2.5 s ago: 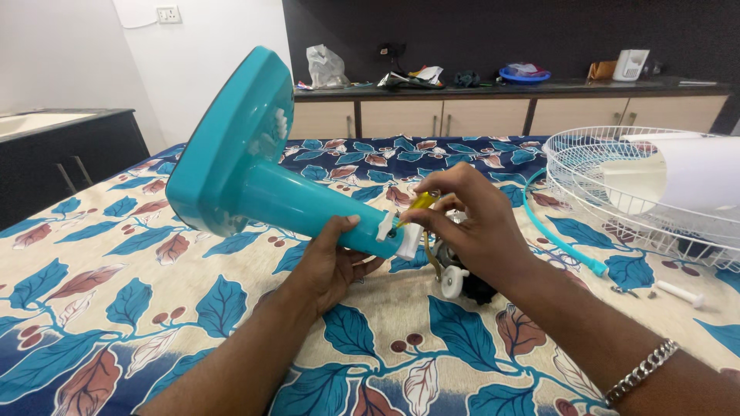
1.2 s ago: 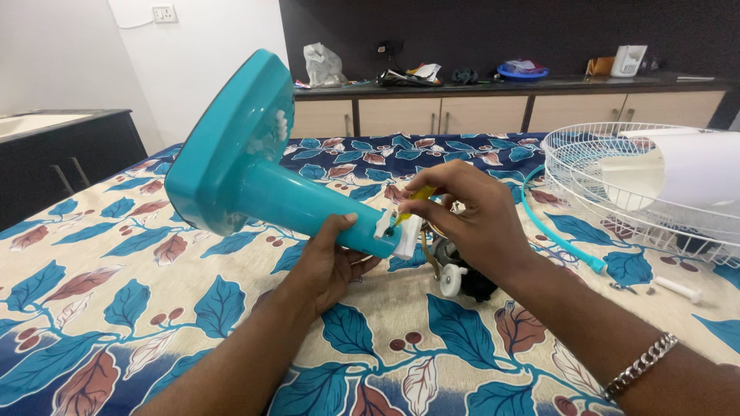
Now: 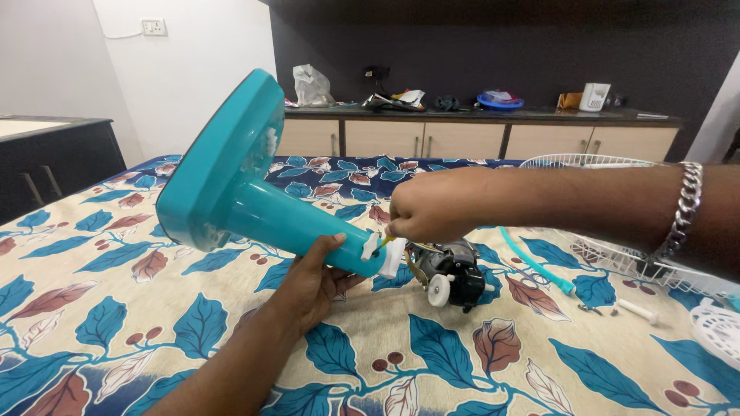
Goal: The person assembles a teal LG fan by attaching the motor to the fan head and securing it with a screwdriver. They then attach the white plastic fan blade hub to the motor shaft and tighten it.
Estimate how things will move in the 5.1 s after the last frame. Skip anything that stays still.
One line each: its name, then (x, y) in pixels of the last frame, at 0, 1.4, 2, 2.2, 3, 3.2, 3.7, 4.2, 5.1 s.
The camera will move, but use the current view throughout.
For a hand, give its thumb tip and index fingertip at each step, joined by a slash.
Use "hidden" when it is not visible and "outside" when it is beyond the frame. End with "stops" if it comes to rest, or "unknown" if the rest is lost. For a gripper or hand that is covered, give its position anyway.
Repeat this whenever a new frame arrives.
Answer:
yellow screwdriver: (388, 237) (388, 228) (403, 240) (386, 244) (396, 243) (406, 234) (384, 245) (398, 235) (385, 244)
right hand: (390, 234)/(410, 236) (394, 229)/(396, 214) (396, 246)/(407, 222) (417, 246)/(395, 222) (402, 237)/(418, 249) (414, 241)/(420, 233) (392, 244)/(433, 248) (408, 240)/(412, 226) (388, 246)/(415, 256)

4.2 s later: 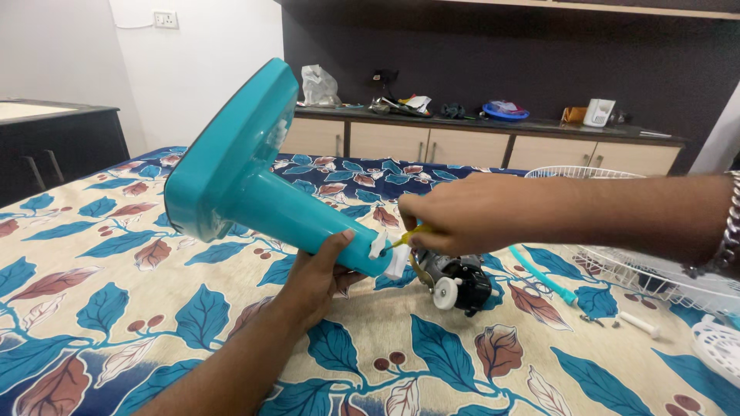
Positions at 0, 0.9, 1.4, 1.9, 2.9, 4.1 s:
yellow screwdriver: (409, 237) (396, 245) (401, 233) (404, 241) (406, 243) (412, 242)
right hand: (420, 242)/(424, 229) (399, 247)/(425, 259) (407, 240)/(409, 226) (405, 238)/(423, 252) (408, 236)/(428, 244) (417, 236)/(422, 250)

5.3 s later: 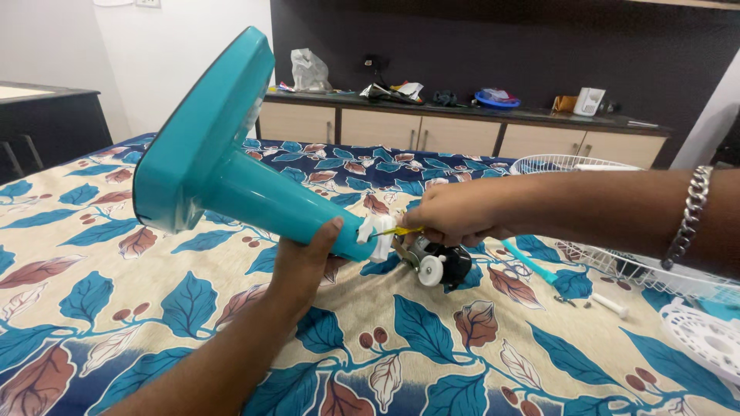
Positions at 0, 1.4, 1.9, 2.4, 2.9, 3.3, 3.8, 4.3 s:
yellow screwdriver: (402, 231) (393, 229) (405, 228) (389, 231) (404, 232) (494, 217) (588, 254) (591, 264)
right hand: (404, 223)/(436, 246) (413, 233)/(416, 218) (406, 217)/(420, 242) (399, 234)/(406, 219) (397, 224)/(419, 250) (484, 210)/(484, 231) (579, 269)/(590, 255) (548, 261)/(569, 252)

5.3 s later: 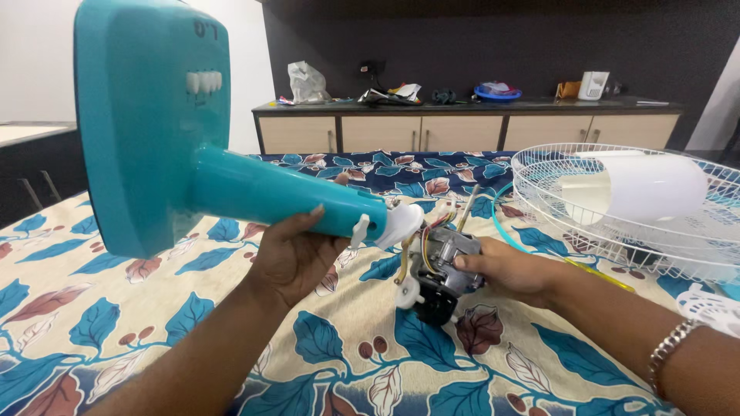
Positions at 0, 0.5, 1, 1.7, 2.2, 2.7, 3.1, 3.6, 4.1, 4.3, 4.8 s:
teal fan base and stand: (205, 168) (211, 198) (205, 207) (207, 217) (212, 209) (206, 211) (198, 212) stops
metal fan motor: (442, 269) (451, 194) (445, 224) (421, 244) (417, 246) (416, 247) (413, 239) (411, 235) (411, 234) (407, 236) hidden
white perforated round plate: (711, 312) (711, 312) (711, 312) (711, 312) (711, 312) (711, 312) (711, 312) outside (669, 253) (607, 195) (428, 213)
left hand: (320, 206)/(329, 185) (303, 189)/(320, 198) (350, 246)/(325, 224) (361, 254)/(380, 208) (406, 291)/(417, 214) (411, 293)/(411, 216) (413, 284)/(404, 211) (408, 280)/(397, 206) (412, 278)/(398, 208) (413, 280)/(400, 209) (417, 266)/(393, 223)
right hand: (457, 261)/(438, 258) (436, 243)/(467, 167) (431, 267)/(457, 193) (413, 280)/(431, 212) (412, 290)/(427, 214) (415, 289)/(432, 217) (515, 275)/(536, 237) (710, 378)/(733, 346) unknown

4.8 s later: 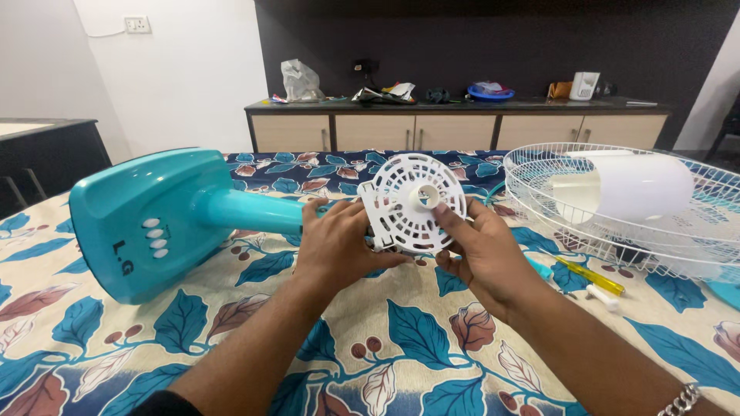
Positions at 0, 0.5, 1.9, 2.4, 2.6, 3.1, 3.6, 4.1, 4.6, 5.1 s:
white perforated round plate: (417, 203) (408, 222) (403, 230) (406, 230) (403, 228) (402, 227) (393, 226) (394, 229) (388, 230) (395, 229)
left hand: (409, 265)/(384, 224) (402, 266)/(384, 206) (369, 254)/(380, 222) (429, 287)/(382, 199) (415, 281)/(401, 194) (394, 274)/(406, 208) (386, 275)/(393, 187) (385, 268)/(391, 197) (375, 270)/(381, 198) (386, 274)/(386, 203)
right hand: (440, 207)/(434, 211) (426, 229)/(428, 226) (407, 262)/(408, 236) (401, 257)/(404, 216) (400, 262)/(413, 204) (401, 265)/(411, 219) (399, 265)/(411, 209) (397, 264)/(410, 213) (395, 265)/(411, 205) (397, 265)/(413, 207)

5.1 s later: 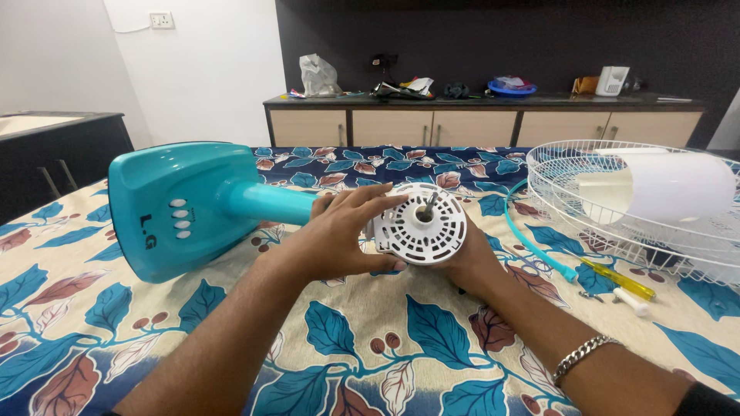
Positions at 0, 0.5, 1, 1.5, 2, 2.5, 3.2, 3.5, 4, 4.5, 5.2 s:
left hand: (404, 271)/(405, 199) (427, 241)/(410, 206) (426, 244)/(413, 220) (427, 241)/(412, 216) (423, 244)/(419, 214) (422, 248)/(421, 215) (433, 241)/(423, 219) (433, 241)/(423, 219) (431, 233)/(423, 221) (428, 232)/(422, 223) (423, 230)/(418, 221)
right hand: (414, 263)/(432, 205) (415, 259)/(431, 206) (418, 265)/(430, 215) (419, 273)/(426, 218) (420, 278)/(431, 212) (422, 274)/(432, 212) (422, 270)/(432, 211) (423, 270)/(432, 214) (422, 266)/(430, 214) (423, 275)/(432, 208) (588, 299)/(590, 287)

